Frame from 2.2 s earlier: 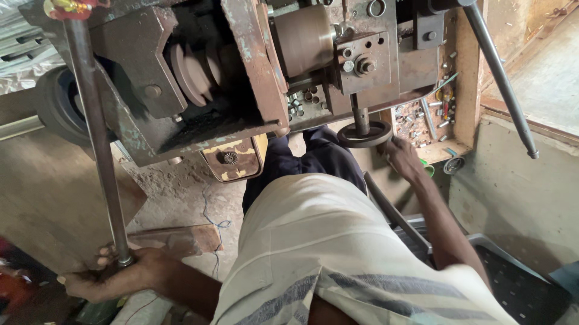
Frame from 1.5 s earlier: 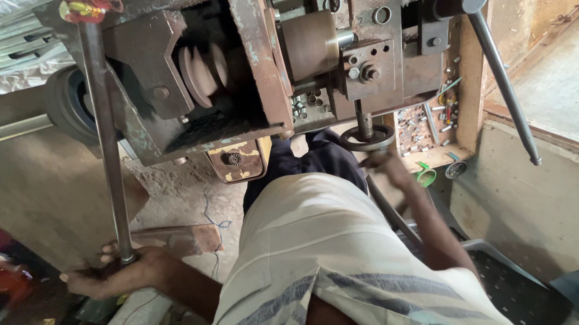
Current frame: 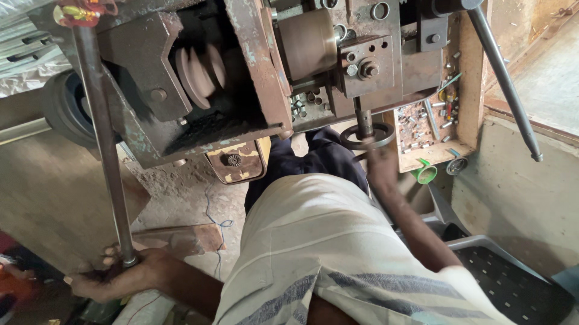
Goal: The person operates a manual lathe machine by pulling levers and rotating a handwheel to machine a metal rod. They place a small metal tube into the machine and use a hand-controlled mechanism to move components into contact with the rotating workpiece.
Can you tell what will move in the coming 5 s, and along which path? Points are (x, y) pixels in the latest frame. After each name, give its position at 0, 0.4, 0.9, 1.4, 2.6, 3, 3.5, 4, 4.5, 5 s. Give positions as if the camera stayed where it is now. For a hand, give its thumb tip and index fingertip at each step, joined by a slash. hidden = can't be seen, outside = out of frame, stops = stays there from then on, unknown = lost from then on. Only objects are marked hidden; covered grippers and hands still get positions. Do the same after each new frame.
left hand: (76, 288)/(77, 264) (91, 278)/(74, 271) (102, 252)/(65, 280) (102, 253)/(69, 276) (74, 277)/(78, 260) (117, 250)/(86, 275) (88, 263)/(65, 267) (73, 280)/(73, 259) (73, 283)/(86, 264) (91, 269)/(80, 266)
right hand: (367, 142)/(362, 160) (374, 151)/(366, 154) (345, 152)/(346, 149) (369, 144)/(360, 155) (374, 138)/(371, 140) (362, 139)/(359, 137) (364, 141)/(360, 140) (409, 128)/(386, 143) (408, 121)/(381, 135) (361, 138)/(360, 139)

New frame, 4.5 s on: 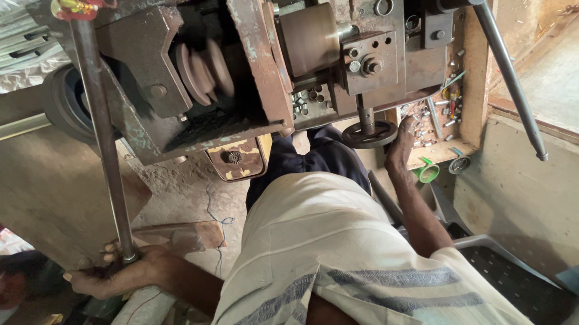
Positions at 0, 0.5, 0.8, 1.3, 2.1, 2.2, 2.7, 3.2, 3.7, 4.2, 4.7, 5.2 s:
left hand: (77, 279)/(89, 261) (94, 266)/(83, 263) (97, 264)/(76, 270) (69, 274)/(79, 253) (71, 276)/(81, 254) (71, 275)/(82, 256) (80, 277)/(87, 259) (79, 279)/(87, 259) (85, 264)/(77, 256) (73, 272)/(77, 255) (74, 273)/(80, 255) (76, 276)/(75, 255)
right hand: (413, 119)/(385, 134) (365, 137)/(364, 137) (362, 150)/(354, 154) (369, 155)/(361, 156) (413, 126)/(392, 144) (413, 124)/(393, 145) (413, 121)/(385, 137) (383, 146)/(376, 149) (355, 140)/(357, 137) (355, 145)/(353, 151) (414, 123)/(388, 138) (389, 131)/(378, 151)

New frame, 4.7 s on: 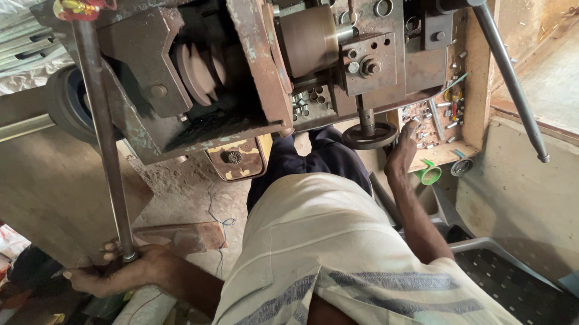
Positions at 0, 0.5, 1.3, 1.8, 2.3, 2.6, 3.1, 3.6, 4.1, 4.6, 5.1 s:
left hand: (75, 275)/(82, 258) (77, 279)/(77, 257) (113, 255)/(81, 274) (76, 280)/(78, 259) (79, 278)/(78, 258) (73, 277)/(83, 255) (73, 274)/(81, 256) (90, 278)/(84, 261) (68, 275)/(80, 256) (76, 280)/(78, 259) (73, 277)/(84, 259)
right hand: (415, 125)/(389, 139) (391, 132)/(379, 153) (371, 140)/(369, 139) (369, 140)/(366, 137) (412, 128)/(386, 137) (417, 124)/(388, 131) (360, 141)/(358, 155) (355, 148)/(352, 152) (371, 152)/(364, 155) (399, 136)/(380, 141) (416, 125)/(386, 131)

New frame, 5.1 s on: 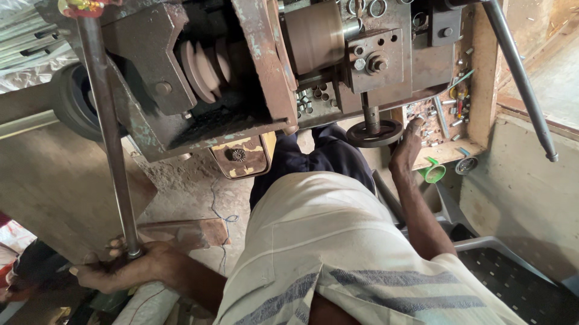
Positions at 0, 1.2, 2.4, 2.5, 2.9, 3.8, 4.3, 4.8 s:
left hand: (78, 272)/(90, 255) (127, 243)/(95, 267) (85, 268)/(89, 256) (77, 273)/(90, 255) (82, 277)/(91, 258) (116, 240)/(79, 269) (97, 262)/(86, 255) (81, 274)/(87, 254)
right hand: (421, 123)/(391, 129) (371, 135)/(373, 137) (421, 123)/(391, 130) (421, 123)/(391, 131) (393, 131)/(377, 143) (364, 136)/(359, 134) (359, 148)/(356, 146) (421, 124)/(393, 139)

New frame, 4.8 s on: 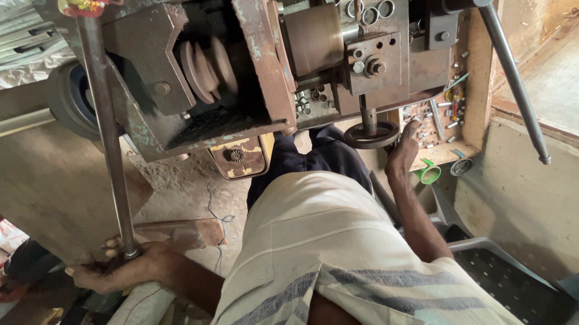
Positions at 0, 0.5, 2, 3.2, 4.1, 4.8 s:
left hand: (78, 274)/(84, 255) (92, 268)/(79, 258) (74, 272)/(86, 254) (109, 245)/(79, 263) (73, 272)/(76, 252) (103, 249)/(76, 256)
right hand: (417, 125)/(389, 140) (398, 133)/(382, 148) (367, 142)/(364, 151) (346, 138)/(348, 141) (369, 161)/(356, 158) (416, 125)/(389, 136)

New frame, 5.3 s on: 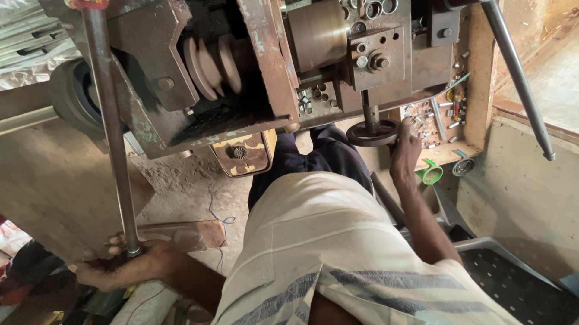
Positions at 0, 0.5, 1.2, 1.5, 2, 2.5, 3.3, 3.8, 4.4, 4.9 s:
left hand: (97, 259)/(77, 258) (78, 272)/(86, 253) (103, 240)/(70, 259) (101, 253)/(73, 257) (100, 250)/(78, 258) (109, 242)/(78, 260) (117, 239)/(85, 265) (87, 263)/(79, 255) (74, 268)/(84, 253) (77, 273)/(85, 253)
right hand: (412, 125)/(388, 131) (383, 146)/(374, 151) (379, 146)/(374, 144) (360, 146)/(357, 152) (418, 124)/(389, 128) (390, 130)/(376, 145) (367, 135)/(367, 132) (354, 147)/(356, 144) (416, 123)/(386, 129) (415, 117)/(388, 133)

